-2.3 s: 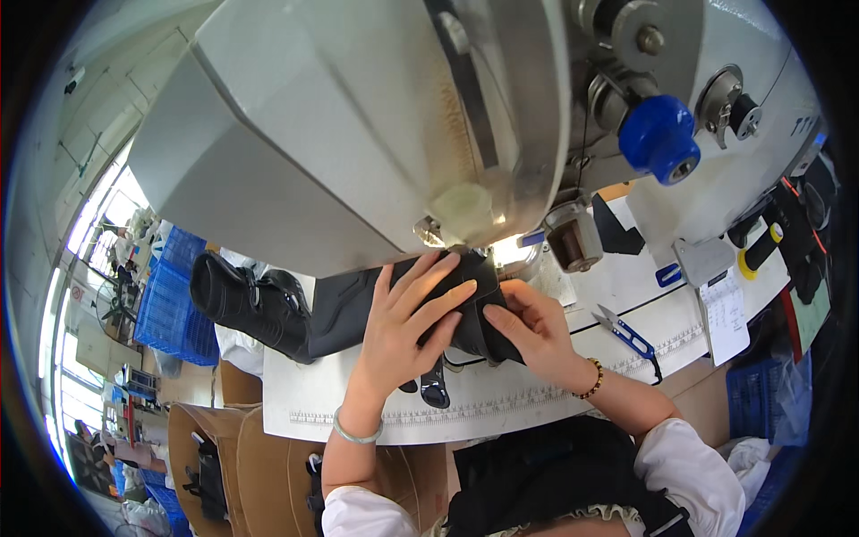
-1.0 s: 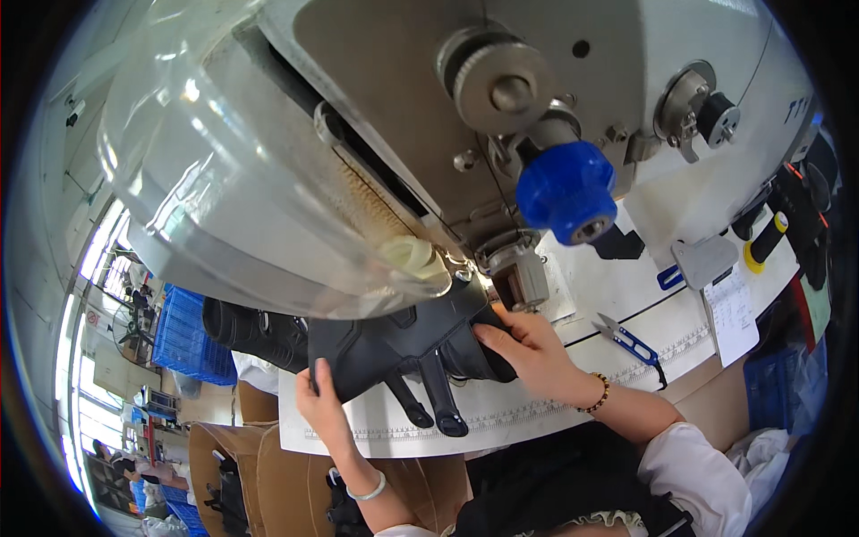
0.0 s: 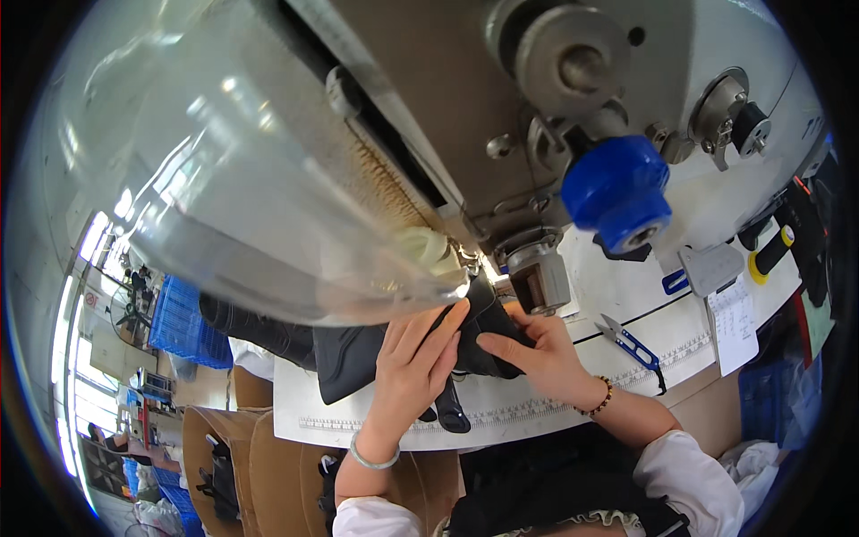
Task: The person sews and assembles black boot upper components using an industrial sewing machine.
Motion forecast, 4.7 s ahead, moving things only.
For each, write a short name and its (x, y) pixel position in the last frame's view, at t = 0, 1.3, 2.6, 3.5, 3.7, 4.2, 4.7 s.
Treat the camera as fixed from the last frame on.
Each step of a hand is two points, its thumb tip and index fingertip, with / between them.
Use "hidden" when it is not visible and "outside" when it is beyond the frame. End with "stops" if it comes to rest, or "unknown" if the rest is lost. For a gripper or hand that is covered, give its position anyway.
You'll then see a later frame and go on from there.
left hand: (454, 336)/(461, 307) (453, 328)/(463, 304) (443, 320)/(465, 292) (328, 350)/(333, 362) (331, 357)/(333, 364) (340, 384)/(336, 371) (323, 388)/(340, 371)
right hand: (486, 343)/(478, 328) (487, 329)/(480, 314) (488, 321)/(486, 319) (491, 317)/(485, 309) (492, 313)/(486, 308) (498, 318)/(485, 316) (499, 318)/(499, 321)

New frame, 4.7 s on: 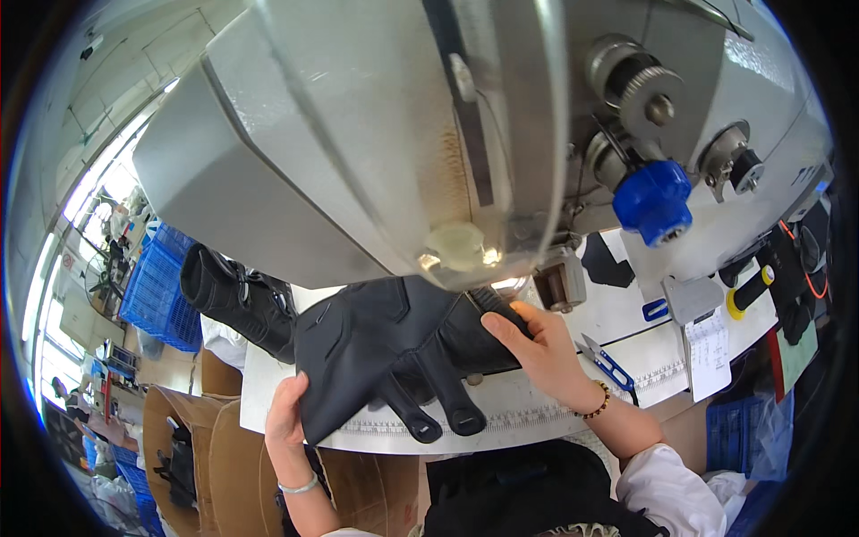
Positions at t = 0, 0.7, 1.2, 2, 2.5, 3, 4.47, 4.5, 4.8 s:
black boot upper with two straps: (409, 336) (460, 371) (464, 373) (478, 378) (476, 375) (475, 371) (475, 361) (474, 362) (464, 364)
left hand: (301, 379)/(319, 364) (412, 475)/(386, 432) (412, 519)/(421, 530) (495, 386)/(517, 341) (501, 385)/(523, 344) (499, 378)/(512, 335) (477, 469)/(488, 420) (464, 496)/(475, 448) (441, 516)/(451, 457)
right hand: (489, 324)/(487, 328) (516, 279)/(519, 293) (516, 268)/(531, 287) (523, 279)/(529, 276) (526, 266)/(546, 281) (526, 264)/(526, 243) (528, 273)/(525, 248) (528, 274)/(526, 250) (518, 263)/(517, 251)

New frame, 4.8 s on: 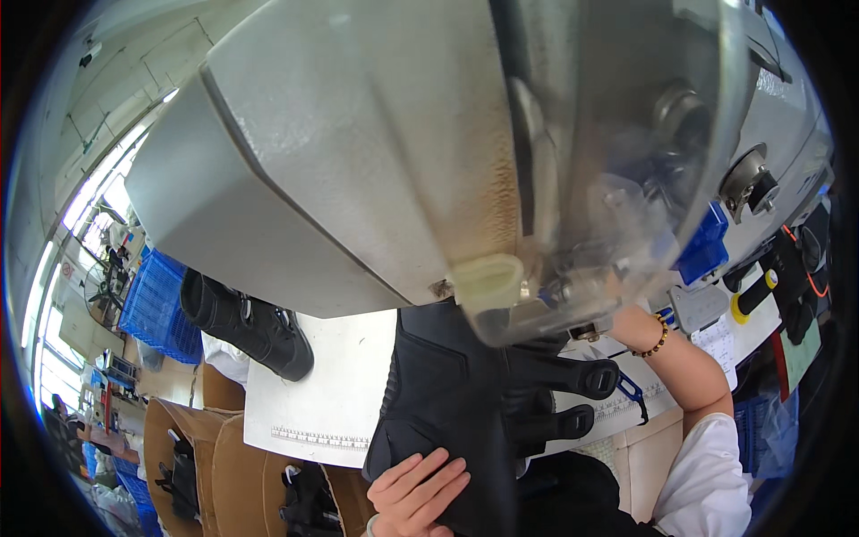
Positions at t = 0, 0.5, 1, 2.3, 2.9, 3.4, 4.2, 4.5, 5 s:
black boot upper with two straps: (475, 385) (467, 383) (449, 378) (409, 351) (400, 354) (401, 336) (418, 334) (415, 330) (402, 332)
left hand: (456, 536)/(462, 476) (415, 510)/(434, 464) (357, 489)/(361, 445) (309, 341)/(311, 321) (289, 340)/(290, 315) (287, 308)/(290, 313) (478, 395)/(488, 353) (473, 386)/(489, 348) (508, 393)/(493, 332)
right hand: (527, 281)/(526, 269) (535, 286)/(535, 278) (530, 294)/(533, 294) (513, 329)/(501, 341) (512, 332)/(494, 332) (519, 360)/(508, 336) (513, 380)/(501, 354) stops

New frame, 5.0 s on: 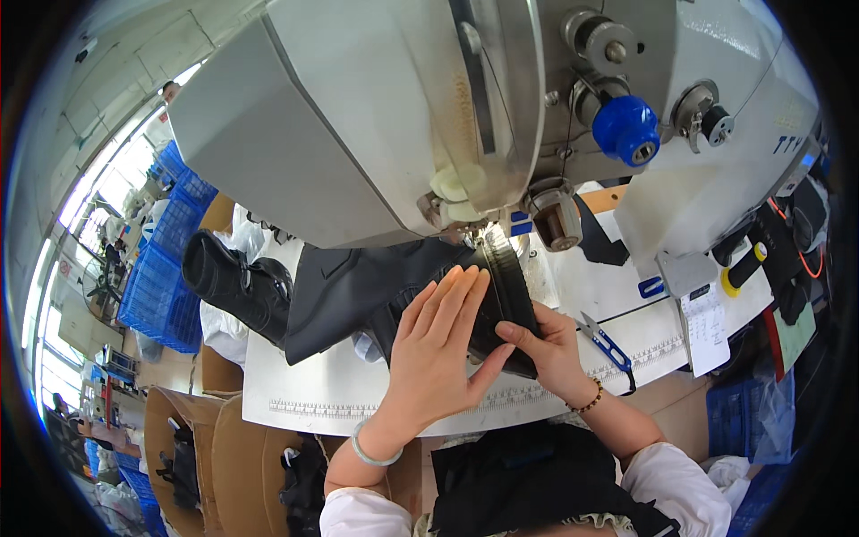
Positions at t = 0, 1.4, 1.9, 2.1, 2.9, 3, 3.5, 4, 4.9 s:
left hand: (502, 347)/(486, 284) (472, 319)/(479, 273) (475, 310)/(482, 275) (471, 310)/(475, 275) (506, 362)/(479, 317) (511, 367)/(485, 315) (473, 320)/(481, 284) (468, 320)/(484, 284) (464, 322)/(478, 285)
right hand: (503, 331)/(494, 313) (499, 321)/(488, 305) (498, 311)/(490, 302) (494, 302)/(486, 293) (505, 294)/(490, 294) (517, 322)/(512, 305) (507, 322)/(494, 295) (512, 334)/(497, 300) (509, 323)/(494, 303)

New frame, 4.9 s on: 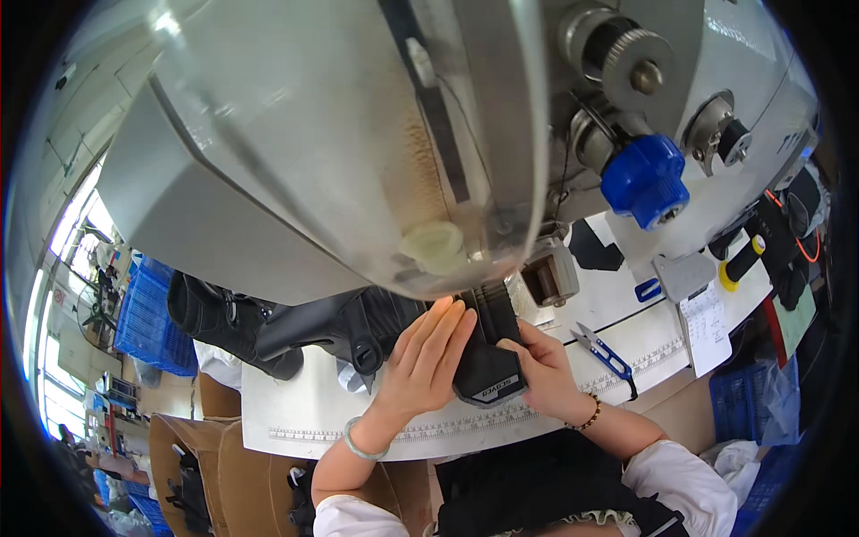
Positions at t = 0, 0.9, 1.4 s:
right hand: (501, 346)/(484, 326) (508, 350)/(491, 331) (510, 356)/(503, 326)

